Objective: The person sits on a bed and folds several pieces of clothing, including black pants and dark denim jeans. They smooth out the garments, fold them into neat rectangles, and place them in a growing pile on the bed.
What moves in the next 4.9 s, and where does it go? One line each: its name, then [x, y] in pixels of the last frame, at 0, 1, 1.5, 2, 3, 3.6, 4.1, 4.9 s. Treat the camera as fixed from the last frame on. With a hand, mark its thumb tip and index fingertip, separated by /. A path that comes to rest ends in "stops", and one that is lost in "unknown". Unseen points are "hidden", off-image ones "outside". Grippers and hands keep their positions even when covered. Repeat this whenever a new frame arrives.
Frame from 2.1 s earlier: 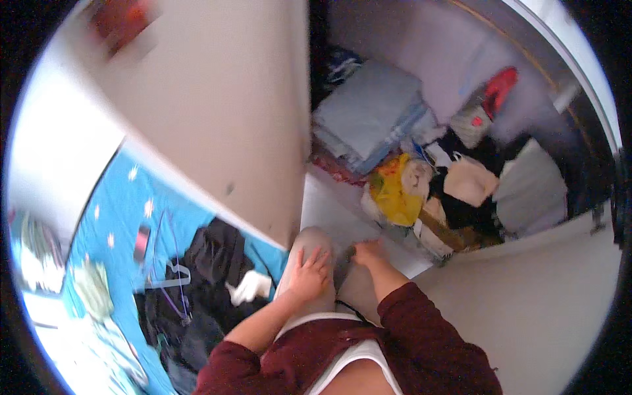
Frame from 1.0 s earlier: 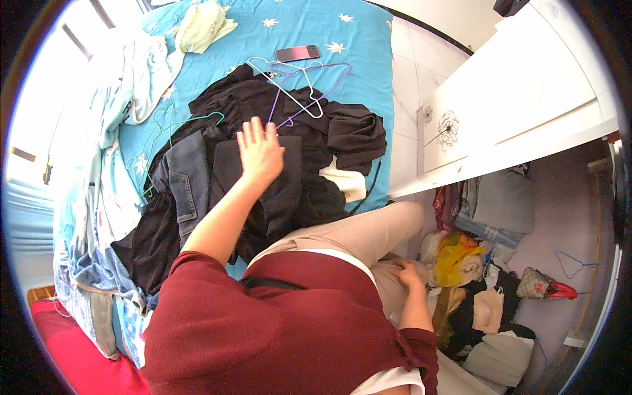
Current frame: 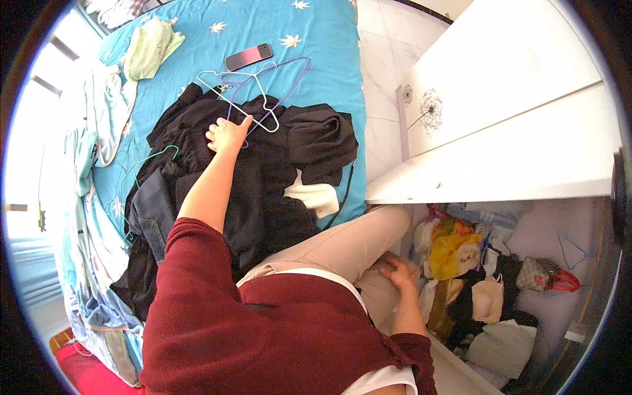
black sweatpants: [252, 202] [252, 202] [252, 202] [252, 202] [252, 202] [222, 205] [226, 202] [269, 160]
light blue hanger: [242, 97] [254, 70] [254, 84] stops
purple hanger: [265, 91] [281, 78] stops
green hanger: [141, 170] [141, 170] [141, 170] [143, 171] [168, 157] stops
left hand: [251, 119]/[220, 122] [240, 92]/[238, 91] [232, 146]/[221, 138] [168, 193]/[152, 167] [239, 209]/[223, 190] [249, 203]/[239, 192] [251, 190]/[247, 188] [208, 39]/[193, 41]
right hand: [378, 270]/[388, 260] [388, 265]/[393, 261] [390, 262]/[394, 259] [389, 260]/[394, 257] [379, 261]/[384, 257] [376, 261]/[381, 254] [371, 255]/[378, 249] [379, 244]/[384, 238]

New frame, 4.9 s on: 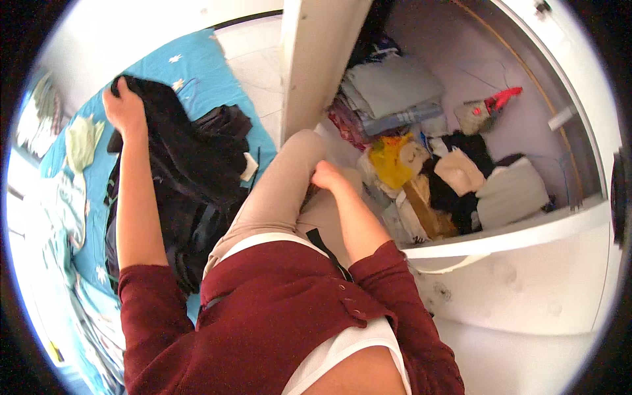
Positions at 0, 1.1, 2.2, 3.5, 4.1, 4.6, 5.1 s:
black sweatpants: [183, 143] [186, 158] stops
white wardrobe door: [316, 64] [317, 40] [387, 61] stops
left hand: [122, 77]/[114, 86] [312, 75]/[307, 47] [393, 103]/[388, 77] [270, 156]/[270, 133] [250, 188]/[243, 169] [255, 174]/[247, 159] [262, 219]/[258, 202]
right hand: [313, 177]/[317, 173] [343, 247]/[348, 235] [347, 228]/[349, 224] [331, 196]/[338, 193] [330, 197]/[328, 191] [343, 212]/[341, 205] [343, 227]/[343, 219]

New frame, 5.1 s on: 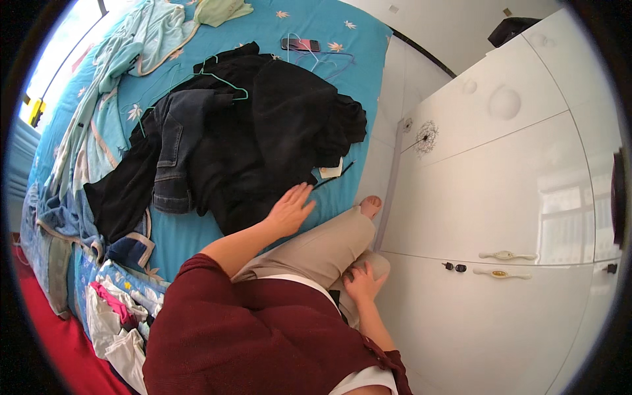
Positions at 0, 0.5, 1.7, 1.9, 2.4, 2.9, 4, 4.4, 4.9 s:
dark denim jeans: [180, 143] [180, 143] [188, 137] [186, 132] [244, 80] [263, 148] [287, 112] outside [151, 84]
left hand: [302, 214]/[312, 200] [206, 162]/[186, 144] [212, 161]/[203, 158] [198, 147]/[193, 146] [228, 19]/[229, 25] [324, 164]/[317, 156] [236, 98]/[225, 104] outside [117, 80]/[100, 88]
right hand: [347, 276]/[352, 270] [342, 281]/[346, 275] [383, 212]/[368, 204] [339, 199]/[321, 203] [270, 219]/[263, 222] [329, 218]/[330, 213] [290, 162]/[293, 147] outside [154, 121]/[153, 112]

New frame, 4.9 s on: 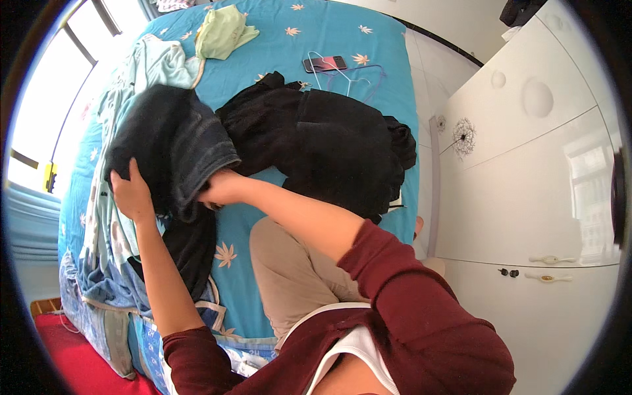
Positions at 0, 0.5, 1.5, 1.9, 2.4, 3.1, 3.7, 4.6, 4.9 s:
black sweatpants: [344, 153] [344, 153] [348, 153] [349, 159] [367, 171] [380, 209] [386, 224] [369, 218] [366, 212]
dark denim jeans: [173, 148] [200, 167] stops
left hand: [132, 158]/[115, 169] [268, 175]/[263, 150] [315, 196]/[307, 169] [327, 190]/[326, 180] [384, 239]/[391, 215] [357, 255]/[346, 238] [373, 275]/[366, 259] [336, 288]/[342, 273] [373, 299]/[385, 262]
right hand: [194, 196]/[189, 184] [341, 187]/[353, 164] [339, 193]/[348, 176] [353, 240]/[365, 214] [396, 222]/[407, 208] [440, 234]/[422, 227] [400, 267]/[401, 256] [430, 239]/[428, 223] [424, 248]/[425, 233]

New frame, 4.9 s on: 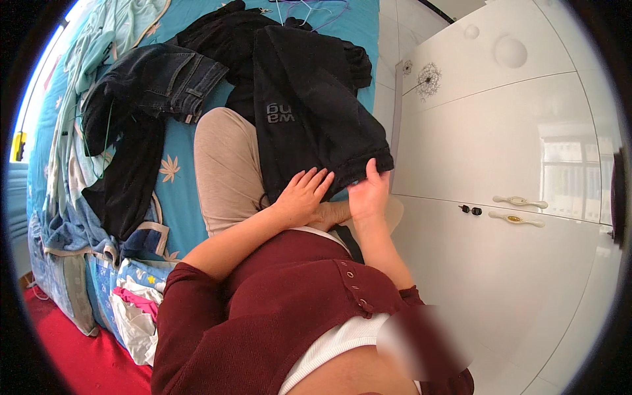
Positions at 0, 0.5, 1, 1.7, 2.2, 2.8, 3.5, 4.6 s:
black sweatpants: [311, 114] [297, 117] [302, 121] [386, 150] [506, 182] [363, 55] [260, 125] [239, 118]
left hand: [320, 218]/[332, 174] [267, 191]/[260, 176] [288, 184]/[280, 188] [308, 159]/[300, 120] [327, 136]/[329, 127] [105, 64]/[98, 61] [148, 115]/[137, 108] [65, 119]/[74, 107]
right hand: [373, 158]/[376, 146] [296, 194]/[287, 182] [299, 203]/[294, 185] [473, 219]/[481, 210] unknown

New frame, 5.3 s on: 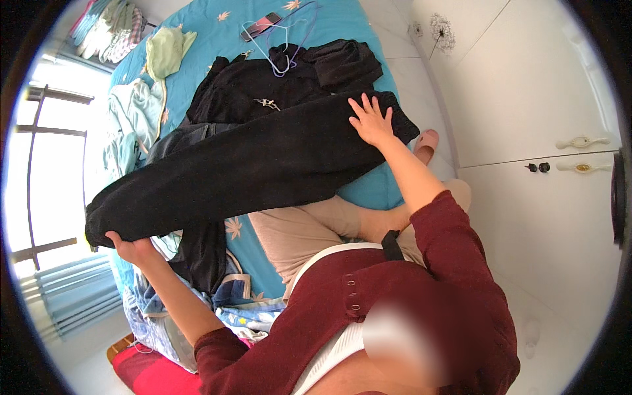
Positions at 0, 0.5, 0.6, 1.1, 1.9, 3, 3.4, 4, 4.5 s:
black sweatpants: [257, 166] [258, 168] [262, 169] [266, 168] [318, 146] [326, 159] [327, 159] [333, 159] [333, 154]
left hand: [107, 230]/[111, 214] [118, 230]/[119, 218] [120, 230]/[121, 218] [115, 239]/[118, 225] [316, 177]/[305, 152] [279, 217]/[281, 196] [282, 216]/[285, 200] [277, 190]/[271, 190] [288, 193]/[286, 178]
right hand: [352, 118]/[351, 99] [354, 114]/[352, 96] [358, 138]/[352, 124] [377, 172]/[374, 169] [352, 175]/[318, 132] [381, 132]/[394, 122] [398, 126]/[407, 125] [394, 145]/[417, 145] [395, 134]/[391, 129]

